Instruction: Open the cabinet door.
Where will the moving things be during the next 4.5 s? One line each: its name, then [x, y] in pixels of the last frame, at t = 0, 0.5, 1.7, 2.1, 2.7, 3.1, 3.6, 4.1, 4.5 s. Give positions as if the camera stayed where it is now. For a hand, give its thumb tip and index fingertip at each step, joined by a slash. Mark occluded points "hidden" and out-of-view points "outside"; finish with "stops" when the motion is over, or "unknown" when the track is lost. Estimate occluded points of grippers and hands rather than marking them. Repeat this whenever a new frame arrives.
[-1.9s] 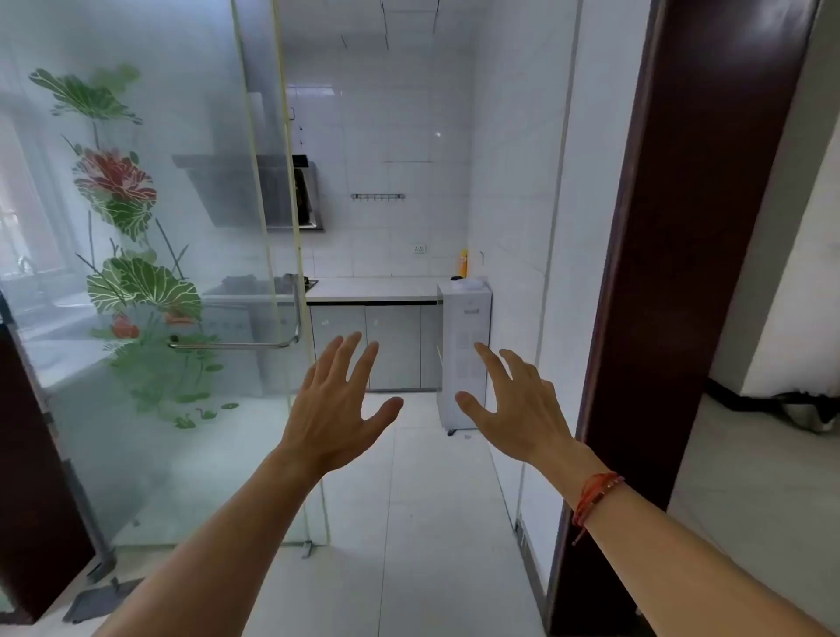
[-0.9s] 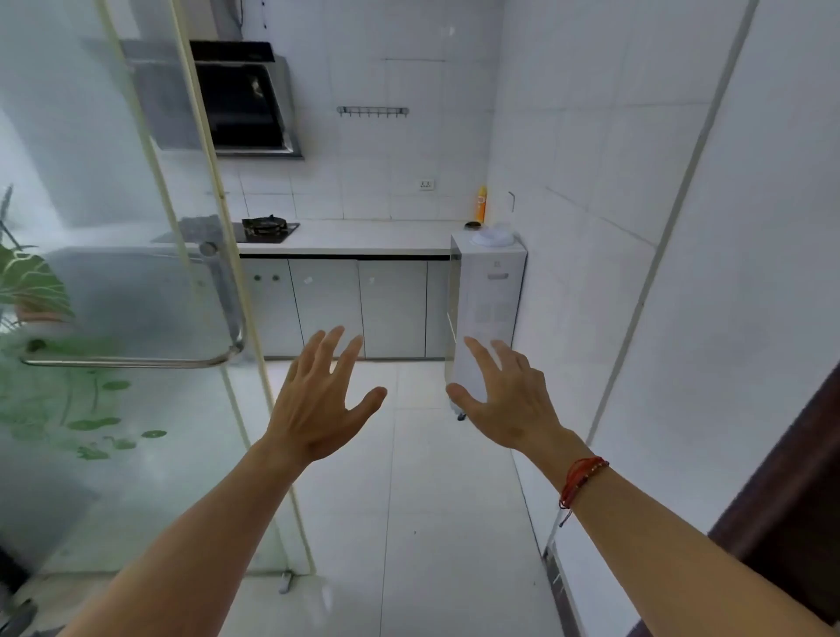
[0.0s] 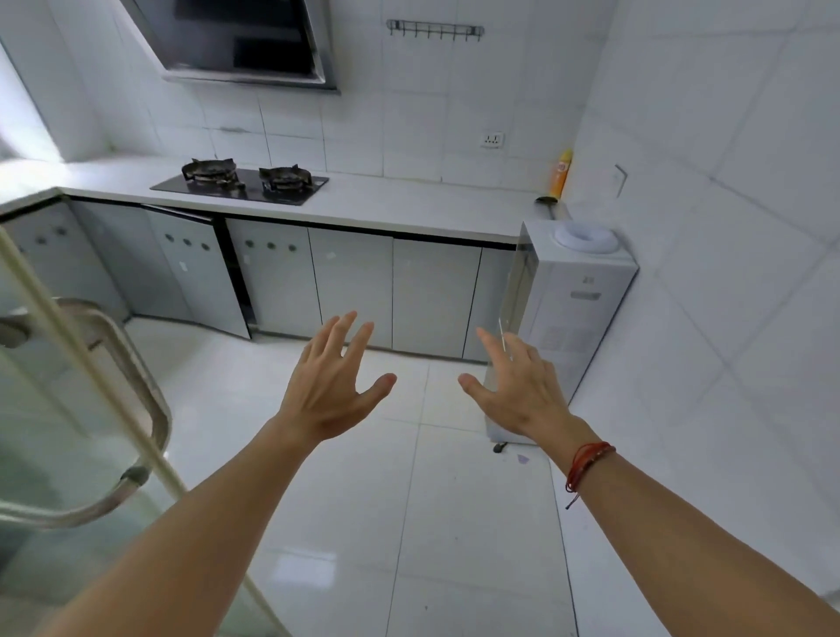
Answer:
grey cabinet door with black frame: [433, 298] [433, 298] [433, 298] [433, 298] [433, 298] [433, 298] [433, 298] [449, 295] [450, 298]
left hand: [391, 374]/[367, 326] [384, 298]/[368, 272] [373, 223]/[364, 214] [370, 215]/[363, 211] [381, 215]/[373, 212] [392, 216]/[382, 216] [383, 220]/[383, 227] [388, 222]/[388, 222] [385, 227]/[386, 228]
right hand: [464, 371]/[483, 326] [436, 299]/[449, 274] [406, 227]/[416, 215] [399, 220]/[411, 210] [405, 220]/[418, 213] [405, 222]/[420, 221] [410, 225]/[411, 228] [407, 228]/[407, 228] [406, 236]/[406, 241]

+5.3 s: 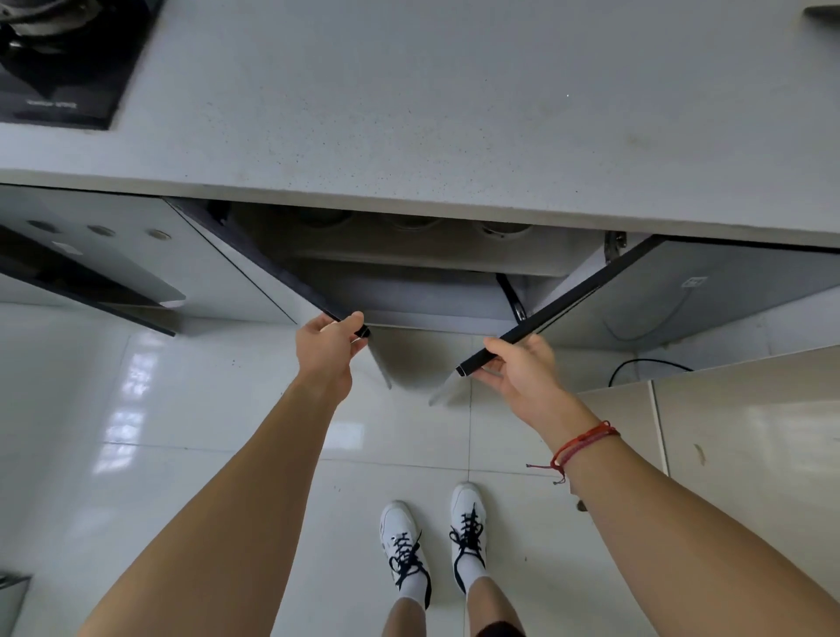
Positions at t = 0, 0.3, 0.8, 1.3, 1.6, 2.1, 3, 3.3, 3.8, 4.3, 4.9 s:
grey cabinet door with black frame: [291, 297] [276, 301] [260, 317] [263, 317] [263, 320] [263, 308] [220, 319] [219, 320] [218, 355] stops
grey cabinet door with black frame: [545, 319] [554, 341] [571, 364] [563, 365] [563, 365] [563, 365] [563, 365] [563, 365] [563, 365] [563, 365] [572, 354]
left hand: [360, 317]/[356, 322] [331, 363]/[312, 359] [262, 413]/[252, 399] [260, 413]/[251, 399] [250, 416]/[244, 401] [223, 424]/[213, 397] [47, 460]/[71, 426] [49, 452]/[62, 438] [252, 371]/[224, 346] [525, 363]/[497, 336] [644, 447]/[650, 419]
right hand: [482, 343]/[499, 333] [517, 397]/[540, 379] [597, 447]/[607, 415] [558, 419]/[593, 363] [426, 370]/[444, 322] [243, 399]/[235, 353] [104, 447]/[77, 394] [141, 440]/[117, 389] [373, 357]/[374, 297] [620, 375]/[641, 318] [618, 481]/[624, 398]

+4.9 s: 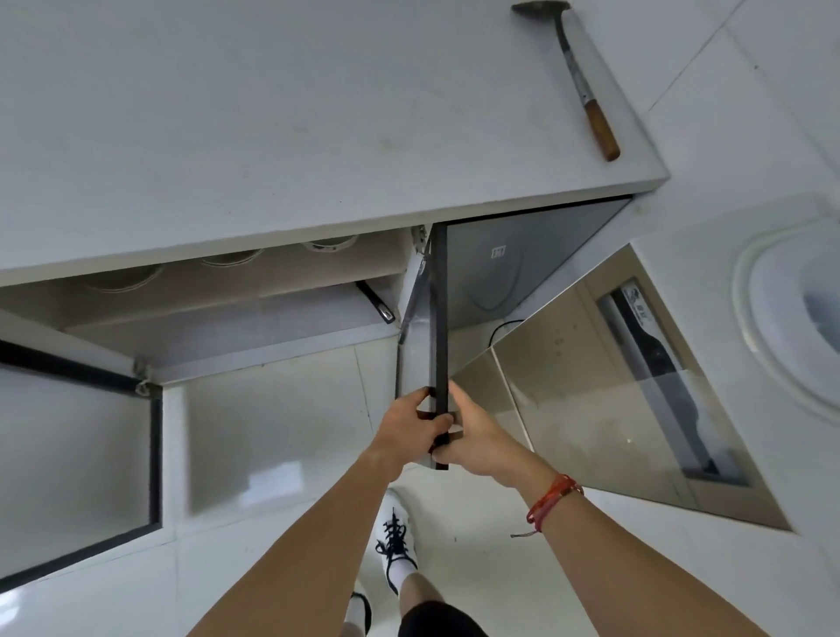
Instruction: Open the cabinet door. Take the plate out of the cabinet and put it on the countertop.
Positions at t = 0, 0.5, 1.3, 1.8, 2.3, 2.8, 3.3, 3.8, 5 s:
grey cabinet door with black frame: [425, 341] [448, 345] [457, 323] stops
left hand: [448, 420]/[445, 395] [514, 407]/[499, 387] [262, 388]/[214, 346] [60, 442]/outside [18, 422]/outside [67, 369]/[20, 345] [125, 335]/[86, 326] [95, 286]/[96, 288] [102, 328]/[93, 312]
right hand: [433, 459]/[431, 380] [498, 443]/[495, 378] [336, 373]/[349, 304] [193, 382]/[205, 296] [120, 363]/[137, 290] [125, 334]/[138, 277] [171, 328]/[181, 284] [145, 276]/[156, 272] [174, 296]/[164, 285]

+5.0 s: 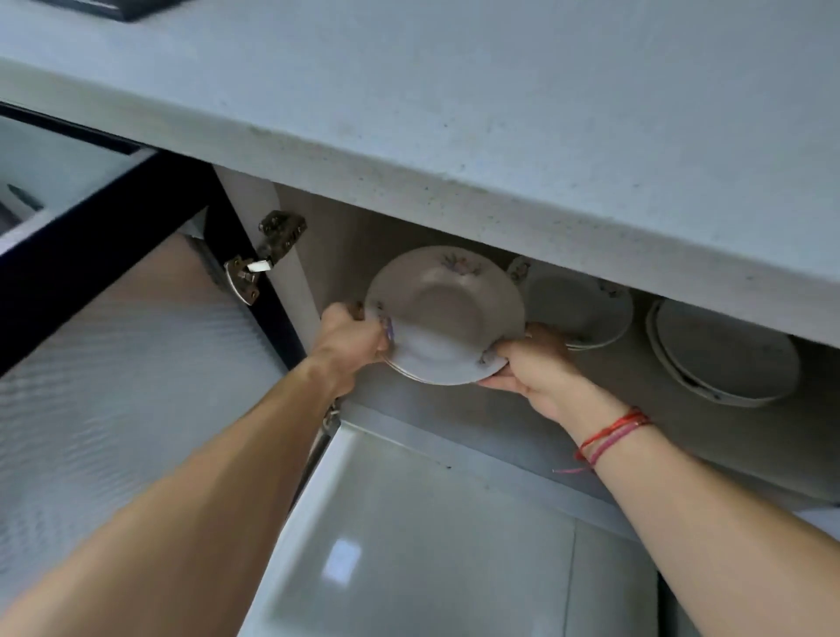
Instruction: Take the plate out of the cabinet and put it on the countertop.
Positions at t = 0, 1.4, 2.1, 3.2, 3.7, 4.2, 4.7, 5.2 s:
stack of white plates with pink and blue flowers: [444, 315] hidden outside [409, 20] [407, 25] [399, 17] stops

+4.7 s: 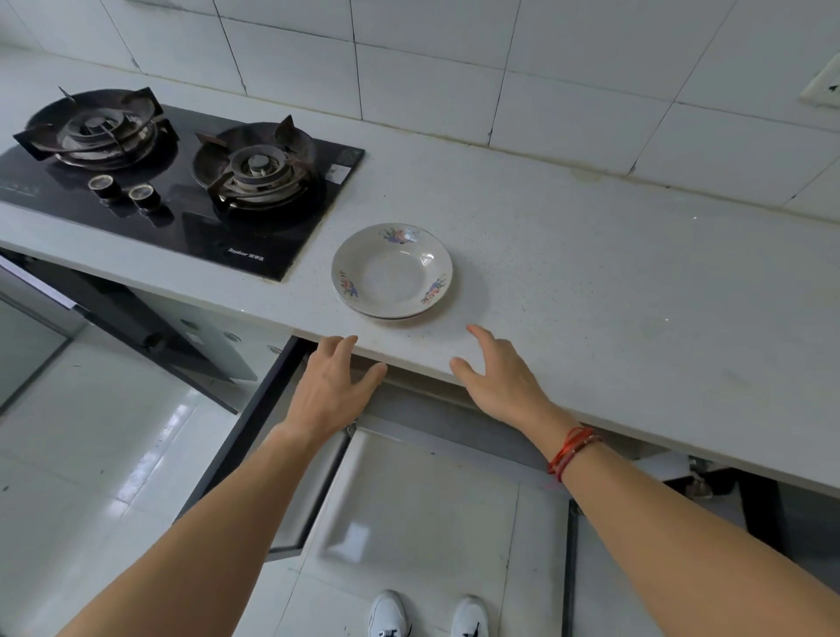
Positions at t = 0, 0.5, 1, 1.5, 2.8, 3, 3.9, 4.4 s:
stack of white plates with floral pattern: hidden hidden [482, 386] [482, 386] [489, 361] [488, 362] [466, 437] [453, 496]
left hand: [384, 363]/[354, 334] [412, 433]/[384, 394] [433, 442]/[411, 410] [450, 402]/[435, 377] [458, 343]/[454, 341] [456, 342]/[450, 341] [416, 433]/[420, 434] [384, 492]/[398, 501]
right hand: [454, 357]/[470, 323] [498, 438]/[512, 394] [495, 454]/[506, 420] [499, 416]/[510, 389] [515, 372]/[516, 363] [513, 373]/[513, 364] [503, 459]/[501, 462] [504, 530]/[497, 529]

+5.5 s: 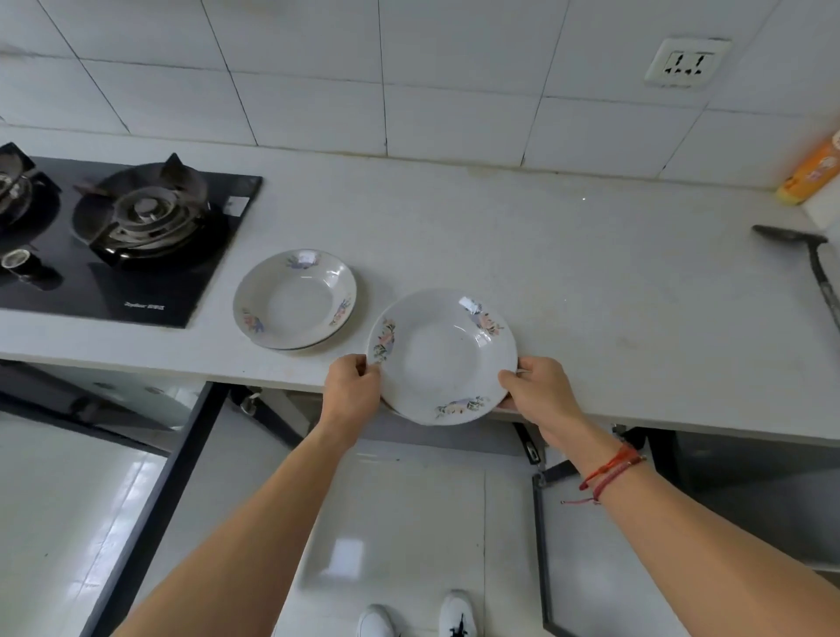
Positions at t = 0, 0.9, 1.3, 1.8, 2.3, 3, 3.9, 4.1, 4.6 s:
stack of white plates with floral pattern: [441, 357] [439, 313] [438, 314] [439, 311] stops
left hand: [373, 373]/[378, 382] [381, 321]/[388, 331] [382, 319]/[389, 330] [395, 328]/[384, 316] [392, 389]/[360, 351] [422, 467]/[395, 422] [480, 434]/[466, 400] [477, 415]/[467, 384] [482, 381]/[471, 367]
right hand: [503, 380]/[491, 382] [489, 329]/[482, 333] [487, 330]/[481, 334] [487, 329]/[497, 311] [486, 381]/[507, 341] [504, 450]/[523, 410] [521, 441]/[538, 417] [518, 423]/[535, 400] [524, 390]/[539, 372]

